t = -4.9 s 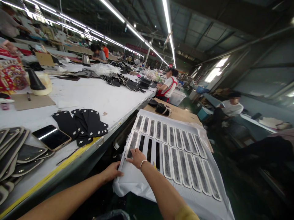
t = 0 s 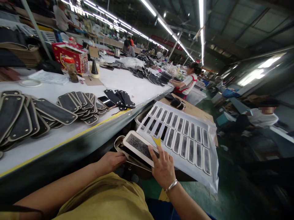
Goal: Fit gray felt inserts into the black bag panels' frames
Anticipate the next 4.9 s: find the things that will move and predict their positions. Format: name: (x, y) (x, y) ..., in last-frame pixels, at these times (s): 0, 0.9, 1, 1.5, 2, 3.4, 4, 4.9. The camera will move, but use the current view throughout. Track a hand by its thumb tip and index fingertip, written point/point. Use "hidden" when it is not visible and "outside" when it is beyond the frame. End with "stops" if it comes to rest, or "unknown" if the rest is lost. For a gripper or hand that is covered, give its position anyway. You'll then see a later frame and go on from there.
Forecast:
gray felt insert with cream border and black lining: (139, 147) (132, 152) (132, 152) (134, 156) (133, 154) (132, 148) (134, 148) (131, 152)
left hand: (124, 161)/(128, 161) (123, 162)/(127, 160) (123, 162)/(127, 160) (123, 163)/(127, 161) (124, 161)/(128, 160) (122, 155)/(121, 156) (121, 159)/(120, 159) (129, 142)/(129, 139)
right hand: (157, 162)/(149, 146) (144, 165)/(139, 150) (143, 166)/(139, 151) (144, 172)/(138, 153) (144, 170)/(138, 152) (139, 167)/(138, 148) (143, 162)/(140, 146) (141, 168)/(137, 151)

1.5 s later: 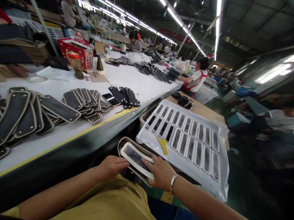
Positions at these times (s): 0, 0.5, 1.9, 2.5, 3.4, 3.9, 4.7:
gray felt insert with cream border and black lining: (137, 159) (137, 157) (136, 151) (138, 151) (135, 155) (134, 152) (134, 152)
black bag shell with cream rim: (137, 166) (136, 165) (136, 161) (138, 164) (138, 161) (137, 159) (138, 159)
left hand: (125, 167)/(130, 165) (126, 165)/(130, 163) (124, 158)/(123, 158) (123, 162)/(123, 162) (132, 144)/(132, 141) (134, 139)/(130, 140) (127, 140)/(129, 135)
right hand: (148, 177)/(142, 156) (148, 176)/(141, 155) (143, 171)/(141, 151) (146, 167)/(144, 149) (144, 173)/(141, 154) (144, 167)/(140, 153) (145, 165)/(141, 153)

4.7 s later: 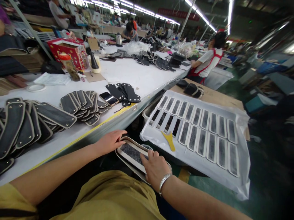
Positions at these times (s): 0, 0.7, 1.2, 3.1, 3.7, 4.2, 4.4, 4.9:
gray felt insert with cream border and black lining: (134, 155) (142, 163) (144, 162) (140, 158) stops
black bag shell with cream rim: (137, 162) (140, 170) (141, 169) (139, 163) stops
left hand: (124, 142)/(127, 136) (126, 168)/(124, 169) (131, 170)/(131, 169) (146, 190)/(146, 186) (145, 189)/(146, 187) (145, 190)/(145, 187) (145, 188)/(145, 185) unknown
right hand: (146, 169)/(142, 155) (151, 166)/(154, 153) (159, 165)/(159, 168) (171, 171)/(165, 164) (174, 174)/(171, 159) (173, 174)/(166, 157) (172, 173)/(162, 155) (159, 163)/(163, 161)

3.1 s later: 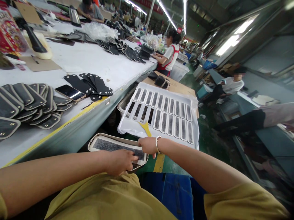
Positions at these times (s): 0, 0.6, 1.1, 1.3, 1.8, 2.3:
right hand: (147, 152)/(141, 147) (149, 153)/(146, 142) (149, 153)/(142, 141) (148, 153)/(139, 141) (136, 148)/(141, 146) (142, 145)/(145, 146)

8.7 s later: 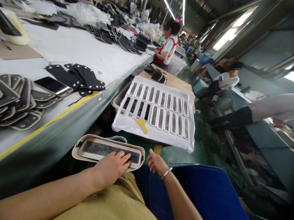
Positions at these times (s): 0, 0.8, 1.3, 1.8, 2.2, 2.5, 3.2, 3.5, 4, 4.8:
gray felt insert with cream border and black lining: (109, 151) (116, 152) (115, 151) (115, 152) (115, 151) (116, 151) (117, 151) (117, 151) (117, 151) (113, 152)
black bag shell with cream rim: (108, 155) (115, 158) (115, 157) (114, 157) (114, 157) (115, 156) (116, 156) (116, 156) (116, 157) (111, 158)
left hand: (124, 169)/(131, 163) (94, 140)/(93, 126) (90, 139)/(86, 147) (82, 137)/(85, 146) (83, 139)/(78, 147) (86, 138)/(80, 148) (84, 144)/(78, 149) (83, 143)/(77, 151) (83, 145)/(72, 152) (89, 142)/(81, 142)
right hand: (147, 149)/(144, 159) (139, 158)/(138, 165) (140, 161)/(137, 165) (144, 162)/(137, 160) (145, 162)/(137, 161) (144, 162)/(138, 161) (145, 161)/(137, 159) (145, 160)/(138, 159) (144, 165)/(137, 163) (141, 161)/(138, 164)

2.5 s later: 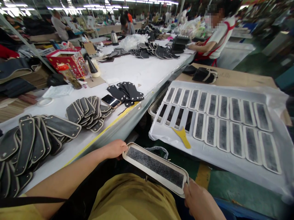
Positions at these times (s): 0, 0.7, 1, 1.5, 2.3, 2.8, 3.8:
gray felt insert with cream border and black lining: (155, 166) (156, 167) (156, 166) (156, 167) (151, 167) (149, 164) (147, 163)
black bag shell with cream rim: (154, 172) (155, 173) (155, 172) (155, 173) (151, 174) (149, 170) (146, 168)
left hand: (129, 146)/(124, 155) (127, 152)/(123, 156) (127, 151)/(122, 157) (127, 152)/(119, 157) (131, 151)/(125, 149) (169, 189)/(178, 186) (167, 188)/(175, 186)
right hand: (192, 193)/(181, 186) (193, 191)/(180, 184) (193, 191)/(181, 185) (191, 197)/(180, 189) (187, 190)/(182, 192) (183, 190)/(179, 188) (186, 188)/(187, 197)

